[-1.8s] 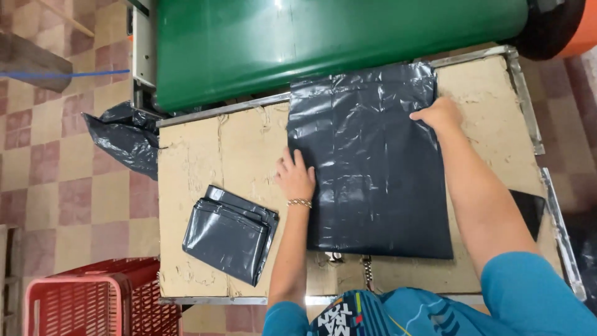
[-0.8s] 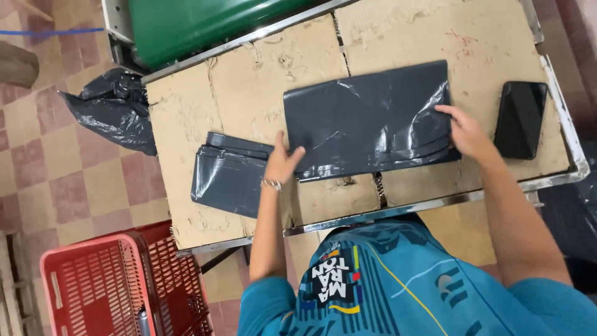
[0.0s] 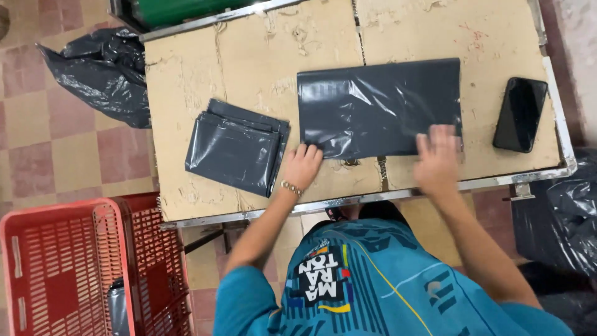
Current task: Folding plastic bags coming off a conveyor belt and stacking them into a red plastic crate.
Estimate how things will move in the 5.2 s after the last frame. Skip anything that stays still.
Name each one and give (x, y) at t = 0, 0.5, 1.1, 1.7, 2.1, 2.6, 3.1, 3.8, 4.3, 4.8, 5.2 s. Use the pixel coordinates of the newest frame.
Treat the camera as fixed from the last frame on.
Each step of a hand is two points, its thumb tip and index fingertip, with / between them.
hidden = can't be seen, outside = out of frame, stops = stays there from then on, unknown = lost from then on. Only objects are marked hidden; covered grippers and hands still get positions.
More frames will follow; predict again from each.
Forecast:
black plastic bag: (379, 109) (399, 131) (431, 124) (371, 142) (286, 120) (238, 130) (226, 131) (26, 272) (115, 259) (109, 256) (109, 256)
left hand: (319, 157)/(318, 158) (375, 88)/(375, 117) (397, 103)/(395, 91) (201, 143)/(185, 139) (213, 126)/(204, 117) (184, 123)/(180, 126) (204, 123)/(179, 118) outside (73, 252)/(67, 255) (171, 72)/(179, 74) (200, 20)/(215, 22)
right hand: (420, 161)/(414, 141) (416, 178)/(410, 178) (442, 153)/(450, 153) (375, 149)/(382, 135) (292, 136)/(296, 119) (249, 133)/(263, 121) (229, 194)/(218, 174) (48, 249)/(31, 235) (62, 268)/(57, 264) (345, 31)/(336, 37) outside

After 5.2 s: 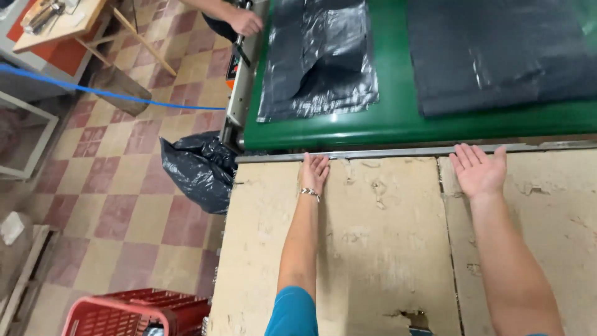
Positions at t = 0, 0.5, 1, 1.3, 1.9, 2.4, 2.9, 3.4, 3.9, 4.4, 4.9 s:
black plastic bag: (319, 58) (309, 108) (308, 210) (301, 226) (300, 235) (287, 252) outside (316, 230) (324, 211) (319, 218) (324, 228)
black plastic bag: (499, 54) (512, 127) (492, 220) stops
left hand: (304, 154)/(315, 154) (294, 180)/(298, 178) (290, 321)/(299, 329) (314, 303)/(304, 283) (327, 325)/(323, 295) (275, 320)/(269, 296) outside (227, 161)/(236, 169) (259, 209)/(255, 212) (265, 285)/(261, 290) (331, 255)/(322, 230)
right hand: (502, 145)/(471, 148) (491, 222)/(487, 219) (376, 256)/(373, 254) (374, 271)/(382, 264) (364, 289)/(388, 272) (343, 287)/(356, 255) outside (406, 204)/(406, 192) (383, 162)/(390, 178) (398, 287)/(412, 269) (368, 178)/(387, 160)

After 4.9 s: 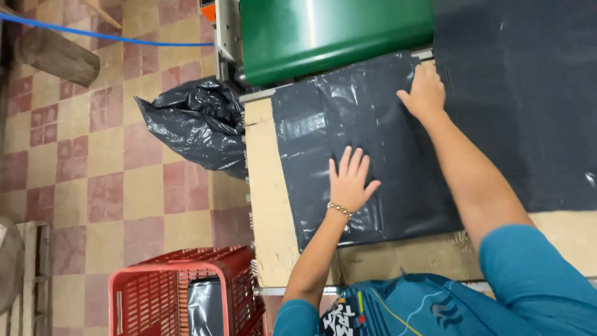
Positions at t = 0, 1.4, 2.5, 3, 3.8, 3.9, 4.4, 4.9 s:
black plastic bag: (368, 154) (374, 199) (365, 207) (351, 228) (347, 224) stops
black plastic bag: (527, 103) (527, 103) (527, 103) (527, 103) (531, 104) (533, 106) (563, 72) outside
left hand: (379, 181)/(365, 158) (343, 177)/(333, 160) (309, 203)/(322, 212) (333, 206)/(322, 193) (495, 178)/(488, 159) (479, 176)/(484, 159) (469, 164)/(483, 147) outside
right hand: (400, 95)/(420, 70) (385, 189)/(379, 174) (395, 239)/(397, 235) (538, 212)/(541, 204) outside outside outside outside

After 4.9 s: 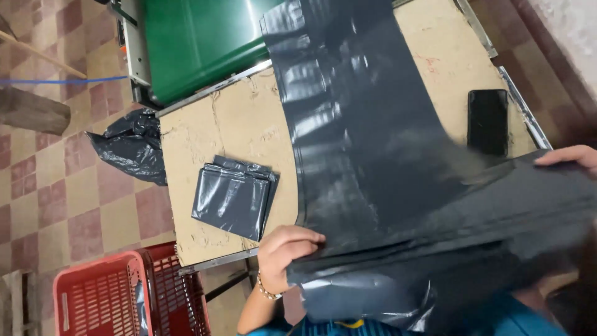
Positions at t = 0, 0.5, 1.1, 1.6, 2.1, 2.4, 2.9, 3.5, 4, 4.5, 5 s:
black plastic bag: (392, 177) (356, 99) (354, 82) (348, 72) (350, 111) (355, 109) (355, 111) (368, 127) (397, 135) (392, 147) (215, 212)
left hand: (309, 258)/(315, 246) (272, 66)/(269, 71) (278, 49)/(272, 50) (342, 60)/(339, 61) (275, 99)/(298, 100) (289, 139)/(278, 124) (285, 145)/(289, 134) (344, 192)/(340, 195) (343, 118)/(346, 127) (349, 144)/(349, 140) (182, 200)/(182, 198)
right hand: (558, 178)/(538, 163) (402, 31)/(407, 28) (386, 9)/(398, 6) (367, 10)/outside (402, 86)/(397, 83) (421, 101)/(405, 94) (424, 98)/(417, 92) (371, 188)/(356, 161) (416, 166)/(423, 176) (416, 161)/(415, 159) (261, 212)/(262, 202)

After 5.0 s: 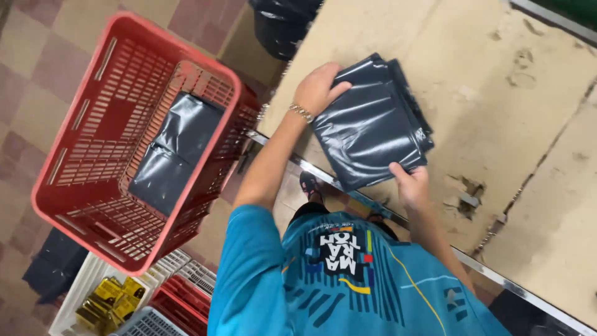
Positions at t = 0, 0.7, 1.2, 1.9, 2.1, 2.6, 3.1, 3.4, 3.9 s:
black plastic bag: (366, 126) (385, 124) (139, 146) (176, 161) (155, 181) stops
left hand: (354, 85)/(344, 77) (362, 96)/(362, 77) unknown
right hand: (395, 164)/(402, 154) (397, 137)/(420, 108) (150, 150)/(154, 130) (166, 149)/(157, 142) (310, 117)/(306, 110) (546, 184)/(535, 180) outside outside outside

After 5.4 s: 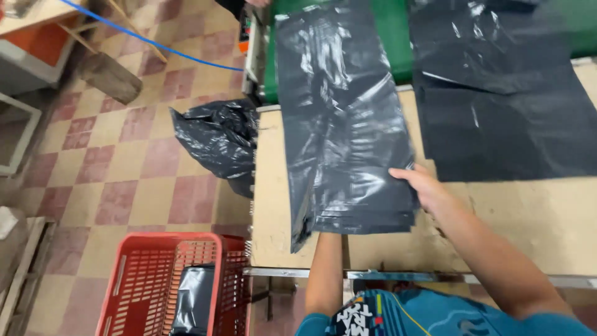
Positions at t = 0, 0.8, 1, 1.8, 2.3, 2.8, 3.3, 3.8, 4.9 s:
black plastic bag: (343, 126) (344, 186) (349, 196) (338, 240) (331, 239) (347, 122) (338, 102) (321, 131) (367, 215)
left hand: (314, 210)/(318, 199) (300, 216)/(294, 217) (300, 222)/(285, 219) (297, 242)/(280, 224) (262, 269)/(258, 241) (289, 125)/(282, 127) (325, 124)/(332, 132) (271, 159)/(283, 161) (314, 197)/(316, 196)
right hand: (386, 173)/(394, 168) (402, 209)/(416, 205) (395, 221)/(401, 215) (398, 242)/(424, 217) (477, 245)/(458, 225) (381, 102)/(391, 97) (372, 90)/(381, 85) (397, 186)/(393, 190) (382, 237)/(378, 241)

